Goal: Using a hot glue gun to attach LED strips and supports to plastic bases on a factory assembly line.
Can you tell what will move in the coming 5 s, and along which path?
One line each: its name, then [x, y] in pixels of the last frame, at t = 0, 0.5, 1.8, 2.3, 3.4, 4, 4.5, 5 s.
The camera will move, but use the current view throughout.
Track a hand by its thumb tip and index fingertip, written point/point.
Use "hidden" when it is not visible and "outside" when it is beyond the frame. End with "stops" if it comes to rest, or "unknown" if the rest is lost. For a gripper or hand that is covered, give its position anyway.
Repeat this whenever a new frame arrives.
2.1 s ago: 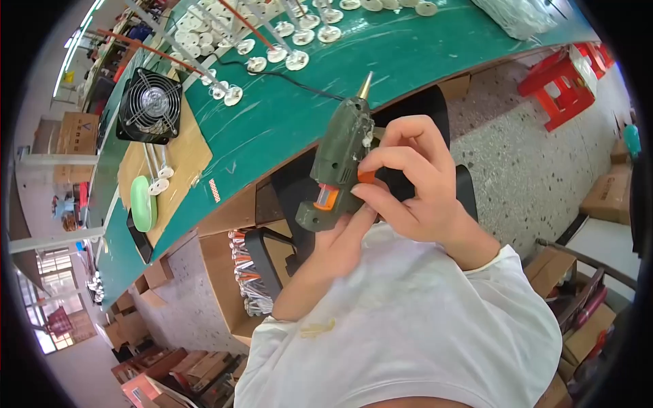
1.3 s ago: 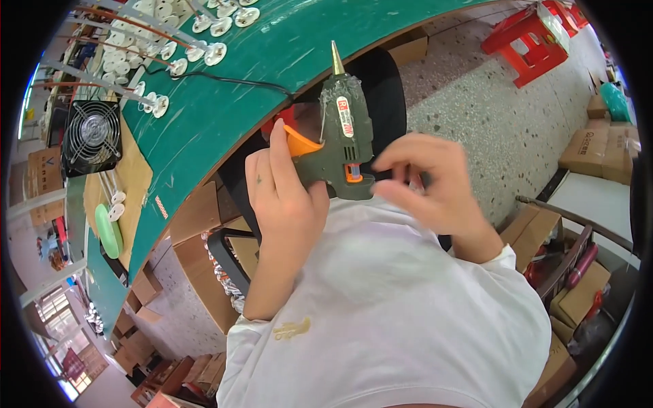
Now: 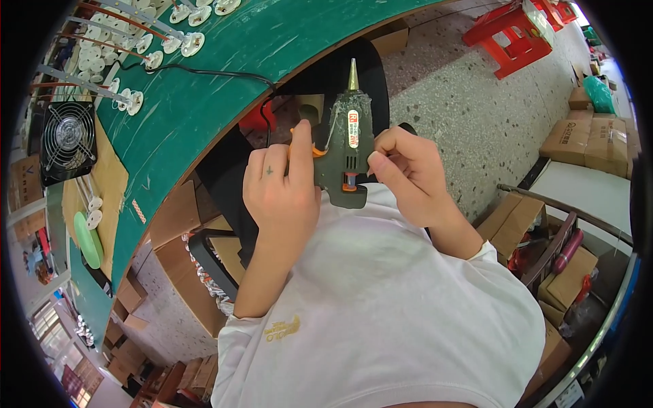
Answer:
dark green hot glue gun: [345, 145] [343, 145] [255, 166] [288, 156] [263, 107] [320, 53] [380, 50] [391, 59]
left hand: [300, 173]/[305, 122] [299, 172]/[300, 124] [275, 166]/[275, 150] [337, 170]/[322, 153] [366, 124]/[327, 97] [409, 92]/[381, 61] [435, 93]/[418, 60] [427, 109]/[418, 78]
right hand: [377, 161]/[379, 163] [523, 92]/[516, 96] [442, 70]/[424, 70] [387, 96]/[386, 76] [404, 102]/[399, 102] [541, 113]/[543, 104] [460, 124]/[479, 92] [505, 96]/[511, 96]

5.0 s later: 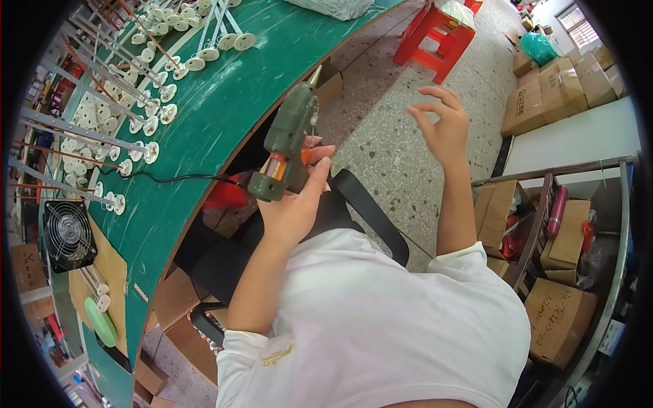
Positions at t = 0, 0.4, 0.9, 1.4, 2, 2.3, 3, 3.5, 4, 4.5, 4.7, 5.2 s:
dark green hot glue gun: [289, 133] [280, 126] [389, 86] [376, 117] [365, 137] [362, 182] [304, 242] [304, 238] [303, 238] [300, 244] stops
LED strip on round white base: [204, 33] [204, 33] [204, 33] [204, 33] [158, 53] [160, 86] [181, 153] [195, 149] [197, 146] [188, 149] [202, 147] [180, 154]
left hand: [330, 162]/[316, 139] [321, 154]/[306, 133] [350, 143]/[354, 62] [212, 76]/[194, 57] [200, 75]/[184, 74] [185, 186]/[189, 150] [198, 237]/[185, 188] [205, 239]/[181, 189] [206, 237]/[183, 188] [203, 240]/[181, 190] [204, 239]/[180, 191] [196, 243]/[183, 190]
right hand: [417, 110]/[422, 107] [444, 124]/[446, 120] [351, 96]/[339, 60] [345, 155]/[338, 126] [336, 169]/[331, 137] [335, 218]/[324, 200] [302, 275]/[303, 263] [298, 270]/[298, 258] [299, 270]/[298, 259] [298, 275]/[299, 263] stops

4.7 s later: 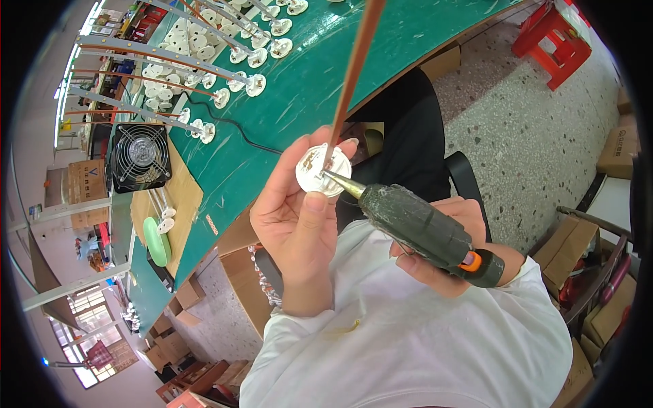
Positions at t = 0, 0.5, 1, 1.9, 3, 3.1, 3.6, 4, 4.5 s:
LED strip on round white base: [348, 90] [316, 91] [332, 93] [366, 97] [406, 103] [405, 102] [404, 99] [387, 102] [355, 106]
left hand: [320, 198]/[298, 134] [310, 201]/[303, 133] [318, 204]/[293, 139] [326, 199]/[283, 156] [340, 197]/[311, 191] unknown
right hand: [404, 259]/[411, 246] [402, 262]/[410, 248] [401, 262]/[411, 248] stops

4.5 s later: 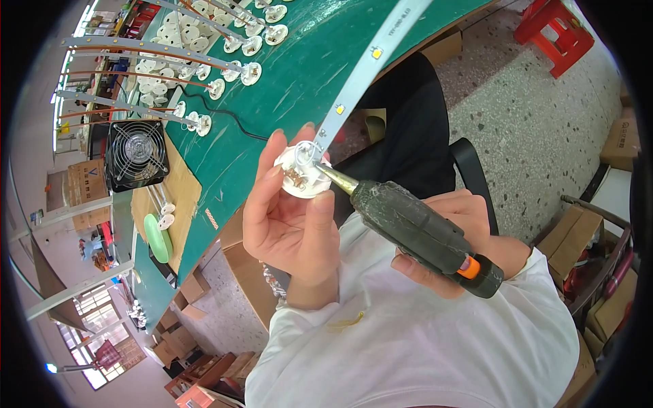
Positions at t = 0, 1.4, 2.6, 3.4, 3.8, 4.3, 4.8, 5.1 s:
dark green hot glue gun: [412, 225] [420, 211] [332, 47] stops
LED strip on round white base: [355, 86] [361, 91] [201, 73] [156, 98] [154, 105] [158, 96] [151, 105] [146, 98]
left hand: [331, 191]/[276, 165] [269, 193]/[262, 131] [253, 191]/[243, 164] [237, 176]/[222, 170] [259, 141]/[233, 125] [259, 137]/[232, 123] [256, 138]/[224, 126] [259, 136]/[224, 122]
right hand: [403, 258]/[414, 247] [411, 266]/[417, 249] [360, 61]/[347, 5] [201, 109]/[206, 105] [199, 110]/[205, 104] [202, 108]/[209, 101] [201, 114]/[205, 104] [200, 114]/[205, 100]

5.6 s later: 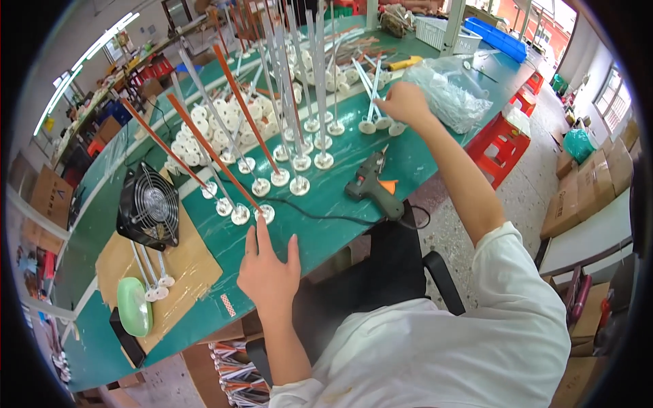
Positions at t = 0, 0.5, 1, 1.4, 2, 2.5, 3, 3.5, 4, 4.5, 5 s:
dark green hot glue gun: [370, 183] [370, 183] [370, 183] [370, 183] [370, 183] [365, 183] [402, 229] [381, 255] [344, 311] [339, 321] [339, 318]
LED strip on round white base: [373, 92] [373, 79] [434, 158] [424, 190] [396, 206] [291, 186] [213, 196] [144, 243] [241, 255] [244, 272] [248, 269]
left hand: [294, 238]/[263, 218] [275, 244]/[256, 234] [375, 258]/[331, 223] [368, 274]/[339, 246] [349, 298]/[336, 270] [290, 332]/[260, 311] [249, 335]/[220, 312] [231, 356]/[202, 336] [272, 325]/[231, 316] [275, 330]/[232, 320] [278, 330]/[235, 320]
right hand: [382, 104]/[395, 102] [372, 99]/[379, 104] [405, 193]/[398, 193] [372, 253]/[369, 244] [365, 268]/[361, 260] [387, 201]/[382, 179] [424, 263]/[387, 245] [389, 287]/[370, 274] [350, 337]/[348, 327] [347, 343]/[345, 331] [349, 342]/[347, 329]

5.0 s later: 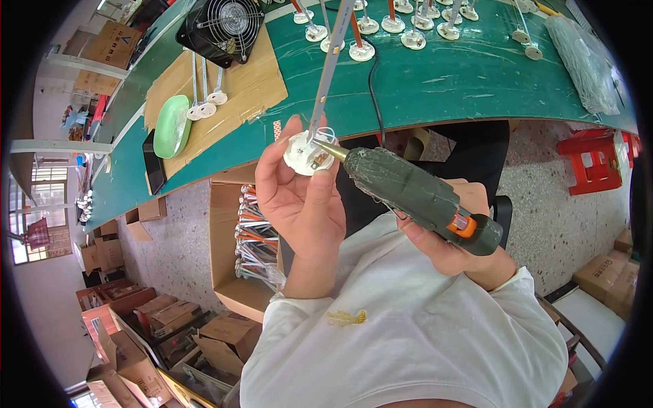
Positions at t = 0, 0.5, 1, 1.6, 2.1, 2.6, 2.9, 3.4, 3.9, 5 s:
dark green hot glue gun: [408, 192] [405, 191] [403, 195] [405, 203] [404, 205] [408, 211] stops
LED strip on round white base: [326, 73] [322, 77] [324, 81] [336, 87] [357, 93] [376, 95] [379, 93] [372, 94] [374, 94] [350, 90]
left hand: [328, 170]/[278, 137] [320, 172]/[276, 137] [326, 168]/[275, 138] [332, 168]/[284, 160] [331, 169]/[300, 171] [332, 171]/[308, 180] [328, 172]/[306, 181] [330, 174]/[304, 178] [327, 170]/[313, 179] [335, 169]/[300, 168]
right hand: [401, 230]/[411, 211] [401, 228]/[413, 211] [400, 232]/[410, 214] [407, 236]/[413, 224] [407, 238]/[415, 226] [413, 245]/[419, 228] [414, 245]/[420, 230] [419, 250]/[424, 235] [415, 251]/[422, 226] [414, 251]/[422, 220]

